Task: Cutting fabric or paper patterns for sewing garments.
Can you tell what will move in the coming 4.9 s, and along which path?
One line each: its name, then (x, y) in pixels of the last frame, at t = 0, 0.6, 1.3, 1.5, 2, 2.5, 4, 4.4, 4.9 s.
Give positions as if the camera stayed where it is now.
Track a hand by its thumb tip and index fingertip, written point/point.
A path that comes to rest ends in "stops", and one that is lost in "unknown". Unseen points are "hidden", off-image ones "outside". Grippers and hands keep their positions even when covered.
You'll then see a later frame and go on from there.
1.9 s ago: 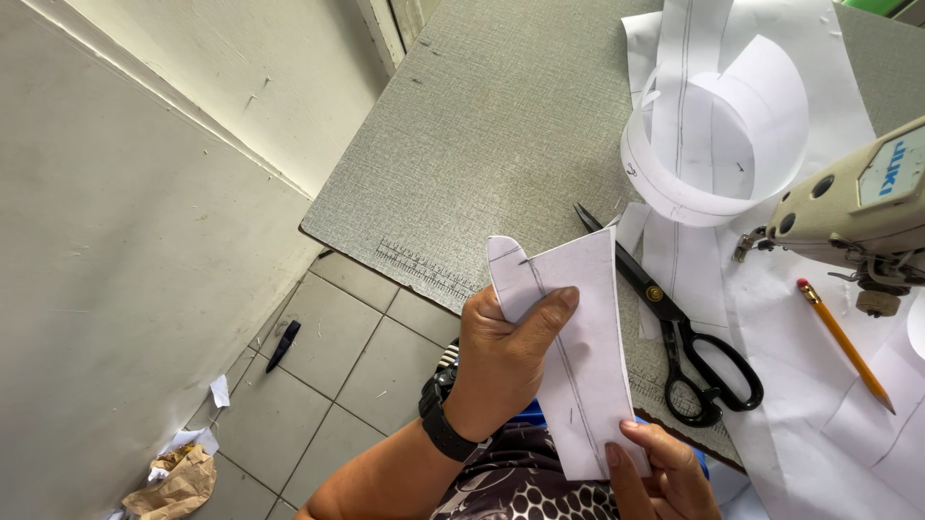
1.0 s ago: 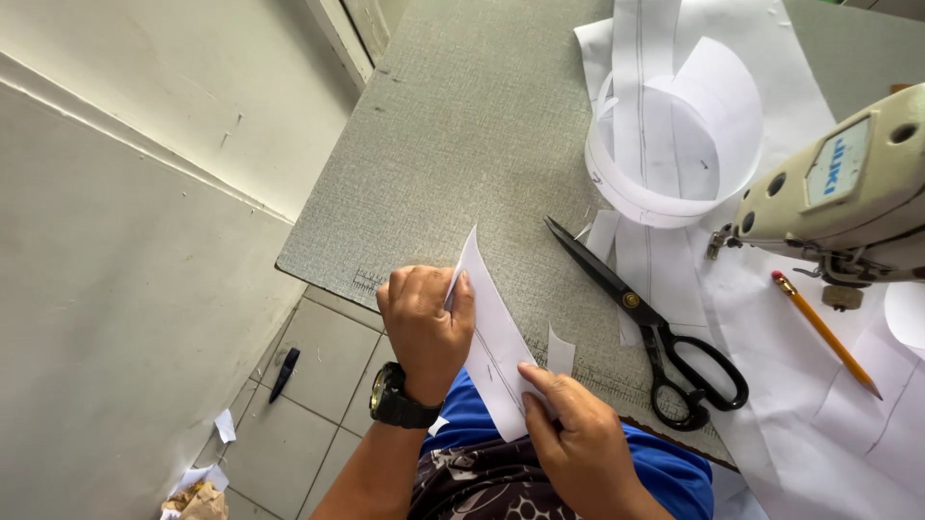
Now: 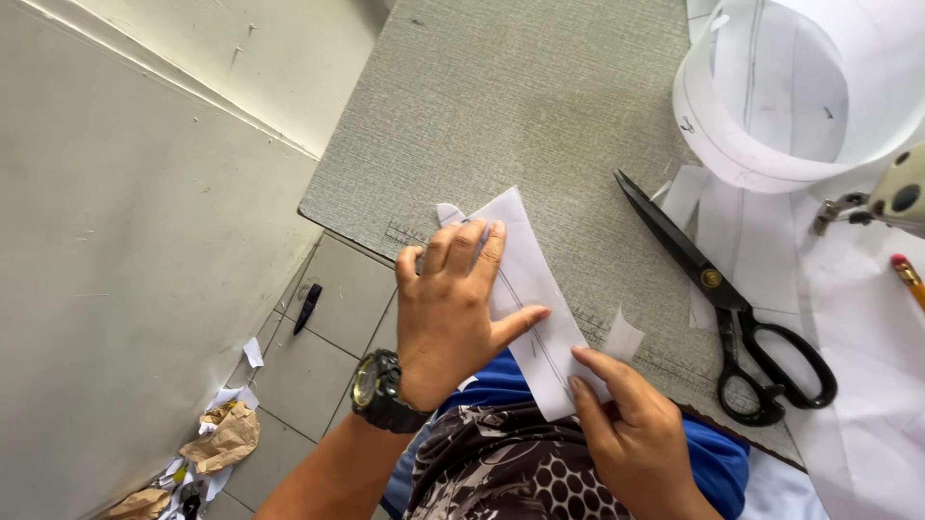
folded white paper collar pattern: (523, 296) (530, 292) (537, 296) (539, 292) (539, 293) (542, 294) (526, 293) stops
left hand: (550, 309)/(496, 226) (552, 311)/(504, 233) (549, 305)/(498, 232) (546, 301)/(495, 230) (545, 301)/(495, 232) (542, 298)/(494, 232) (570, 329)/(501, 235) (571, 331)/(504, 234) (574, 344)/(502, 236)
right hand: (574, 392)/(578, 355) (578, 398)/(595, 360) (588, 399)/(604, 364) (592, 399)/(606, 363) (595, 403)/(611, 365) (599, 403)/(614, 366) (587, 410)/(603, 365) (729, 406)/(747, 391) (764, 391)/(762, 346)

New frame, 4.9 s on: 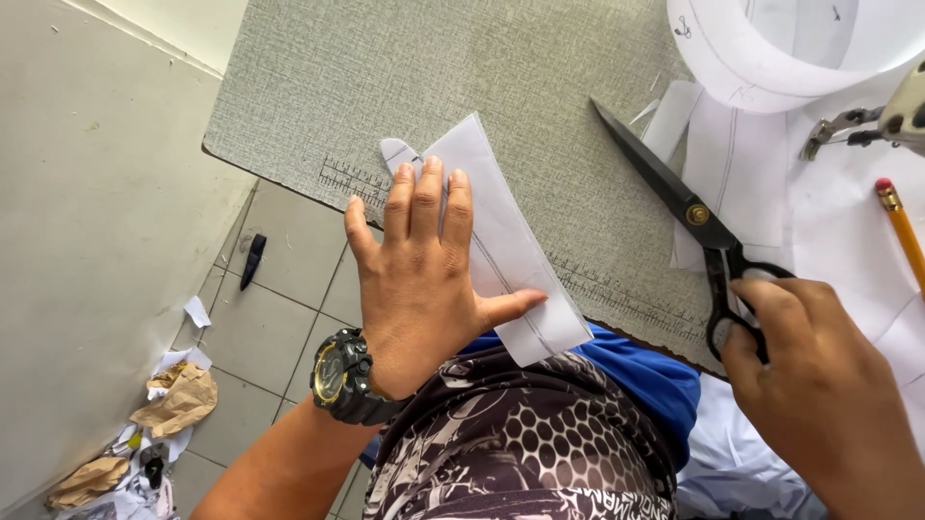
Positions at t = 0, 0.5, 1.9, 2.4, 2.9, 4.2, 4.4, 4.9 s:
black tailor's scissors: (708, 227) (738, 395) (658, 435) (661, 438) (649, 420) (620, 393) (614, 386) (607, 376)
left hand: (547, 294)/(457, 169) (546, 294)/(460, 175) (544, 286)/(456, 173) (546, 288)/(457, 173) (546, 288)/(456, 175) (518, 260)/(454, 178) (518, 259)/(454, 179) (492, 238)/(454, 176)
right hand: (748, 332)/(752, 284) (784, 423)/(781, 487) outside/(682, 466) (732, 514)/(685, 471) outside/(675, 440) (657, 512)/(653, 422) (652, 501)/(646, 417) (643, 495)/(641, 409)

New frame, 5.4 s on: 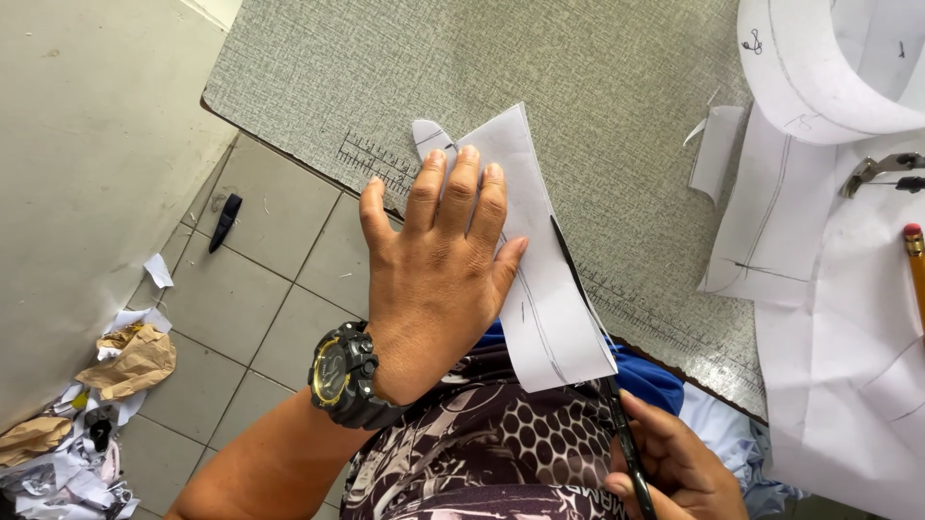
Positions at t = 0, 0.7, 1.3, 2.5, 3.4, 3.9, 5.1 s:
folded white paper collar pattern: (535, 256) (533, 260) (530, 258) (529, 254) (543, 248) (546, 252) (569, 335)
black tailor's scissors: (604, 373) (589, 312) (577, 282) (567, 251) (765, 189) hidden hidden
thin white paper sliver: hidden hidden hidden (617, 314) (617, 314) (586, 187) hidden
left hand: (523, 236)/(494, 164) (514, 228)/(497, 164) (496, 226)/(495, 161) (497, 224)/(494, 157) (525, 225)/(501, 153) (533, 233)/(508, 168) (559, 421)/(591, 392)
right hand: (612, 484)/(624, 401) (601, 453)/(612, 373) (588, 431)/(603, 351) (590, 383)/(595, 299) (718, 298)/(756, 235) (671, 252)/(682, 255) (584, 500)/(592, 467)

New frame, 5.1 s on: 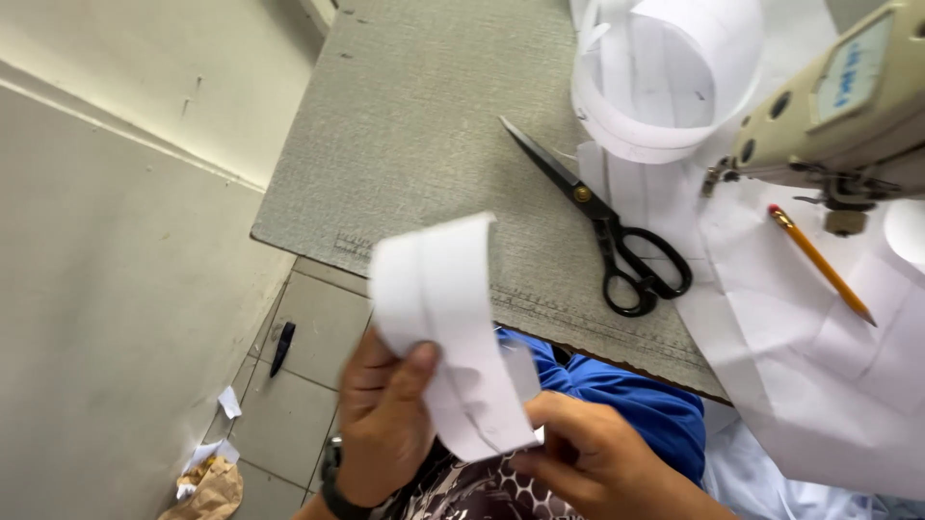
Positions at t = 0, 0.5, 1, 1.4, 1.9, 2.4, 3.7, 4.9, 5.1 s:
folded white paper collar pattern: (448, 325) (644, 208) (657, 34) outside (607, 337) (571, 319) (473, 239) (745, 150) (744, 148)
curled white paper pattern strip: (668, 75) (668, 75) (692, 62) (660, 5) (563, 332) (561, 313) (476, 253) (720, 153) (720, 151)
long white paper strip with pencil lines: (643, 166) (643, 166) (643, 166) (643, 166) (643, 166) (643, 166) (643, 166) outside outside
left hand: (426, 358)/(436, 336) (639, 212)/(661, 169) (686, 143)/(706, 112) (643, 42)/(628, 16) (554, 343)/(562, 340) (570, 332)/(595, 290) (446, 183)/(435, 141) (670, 27)/(616, 18) (680, 30)/(618, 8)
right hand: (517, 471)/(509, 435) (592, 384)/(579, 393) (608, 353)/(597, 336) (615, 358)/(609, 336) (600, 392)/(616, 318) (573, 399)/(672, 309) (626, 426)/(614, 409) (730, 287)/(743, 253) (729, 288)/(745, 254)

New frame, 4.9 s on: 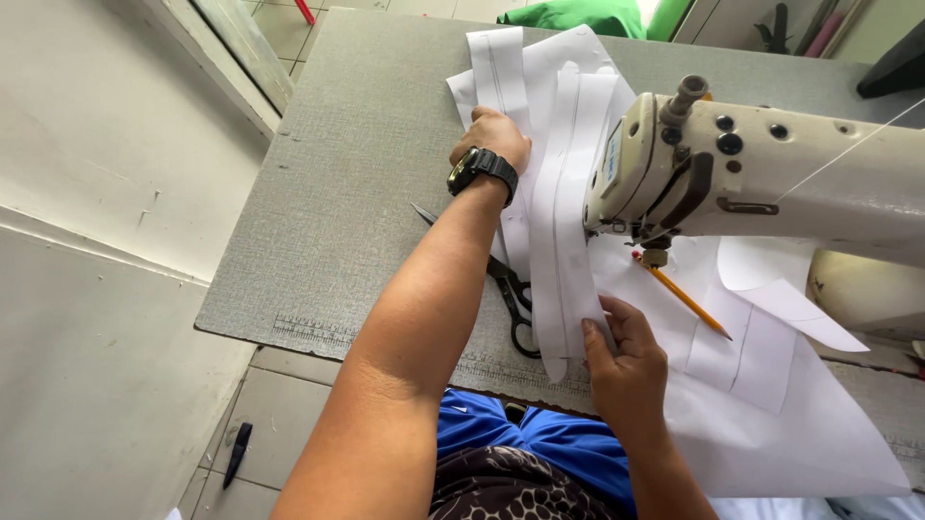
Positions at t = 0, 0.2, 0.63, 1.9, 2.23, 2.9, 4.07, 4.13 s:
folded white paper collar pattern: (567, 224) (566, 223) (561, 223) (552, 228) (552, 231) (556, 197) (520, 165) (520, 165)
black tailor's scissors: (503, 277) (503, 277) (503, 277) (503, 277) (503, 277) (503, 277) (469, 251) (462, 255)
curled white paper pattern strip: (567, 224) (566, 223) (561, 223) (552, 228) (552, 231) (556, 197) (520, 165) (520, 165)
long white paper strip with pencil lines: (506, 116) (510, 112) (470, 127) hidden hidden (45, 499) (339, 303) (340, 306)
left hand: (522, 133)/(482, 129) (530, 135)/(483, 123) (427, 3)/outside unknown
right hand: (588, 331)/(594, 302) (588, 331)/(597, 302) (586, 336)/(598, 296) (554, 350)/(570, 315) (553, 350)/(569, 318) (537, 345)/(555, 300) (476, 259)/(474, 238) (468, 258)/(466, 238)

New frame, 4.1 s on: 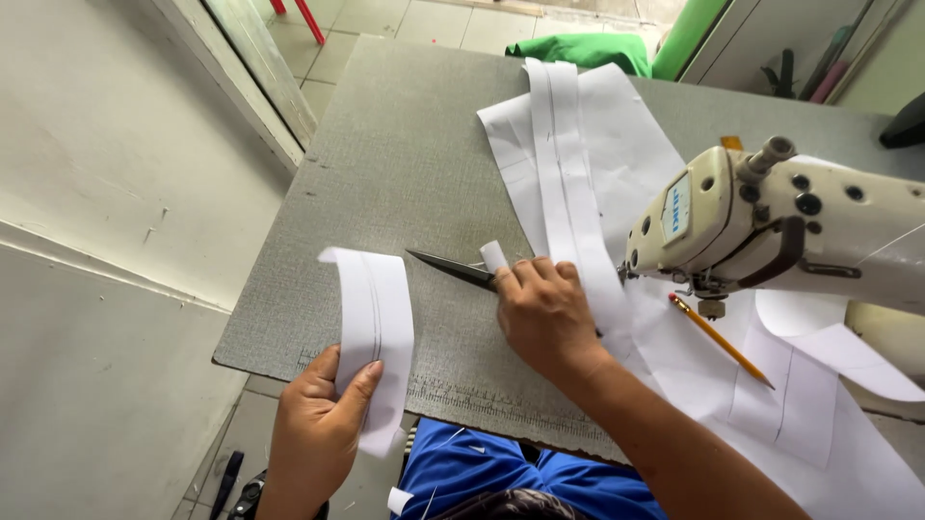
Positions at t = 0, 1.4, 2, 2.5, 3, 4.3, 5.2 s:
black tailor's scissors: (494, 282) hidden (538, 433) (603, 479) outside (577, 478) (513, 343)
long white paper strip with pencil lines: (373, 332) (325, 307) (349, 285) (361, 281) (385, 298) (391, 265) (401, 241)
left hand: (373, 372)/(379, 356) (387, 307)/(353, 291) (384, 302)/(362, 272) (415, 340)/(393, 294) (464, 385)/(422, 317) (484, 352)/(432, 286) (488, 335)/(441, 266)

